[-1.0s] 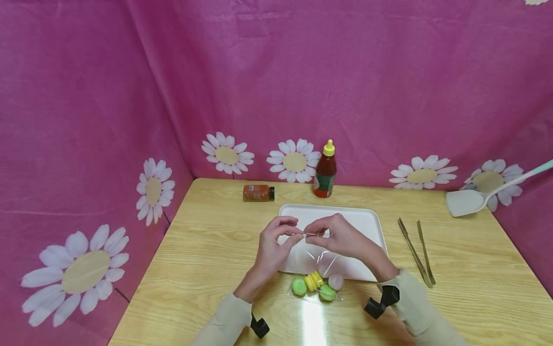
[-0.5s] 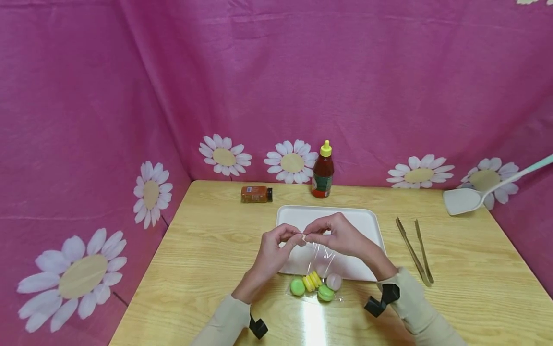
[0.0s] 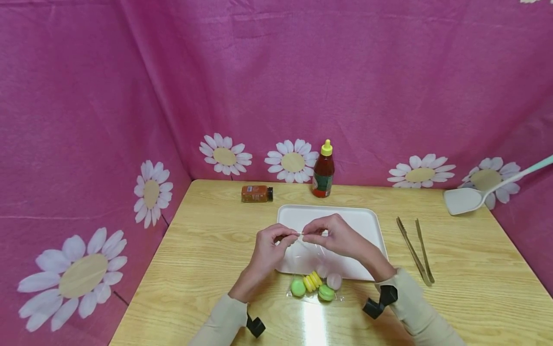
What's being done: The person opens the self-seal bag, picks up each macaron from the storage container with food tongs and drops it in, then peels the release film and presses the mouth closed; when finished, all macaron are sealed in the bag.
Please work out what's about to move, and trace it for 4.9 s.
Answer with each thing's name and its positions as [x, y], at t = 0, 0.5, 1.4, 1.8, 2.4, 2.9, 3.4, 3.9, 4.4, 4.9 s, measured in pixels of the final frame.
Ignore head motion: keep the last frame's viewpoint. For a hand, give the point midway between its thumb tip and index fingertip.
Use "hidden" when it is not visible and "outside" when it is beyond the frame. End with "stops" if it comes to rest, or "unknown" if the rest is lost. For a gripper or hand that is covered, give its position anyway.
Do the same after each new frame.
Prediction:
clear plastic bag of macarons: [314, 270] [314, 270] [313, 269] [312, 267] [312, 267] [312, 267] [298, 263] [238, 271] [208, 267] hidden
left hand: [301, 233] [300, 232] [297, 232] [293, 230] [292, 230] [291, 232] [271, 236] [213, 238] [191, 230] unknown
right hand: [305, 236] [306, 237] [318, 238] [330, 240] [337, 240] [340, 242] [327, 245] [271, 252] [239, 241] unknown

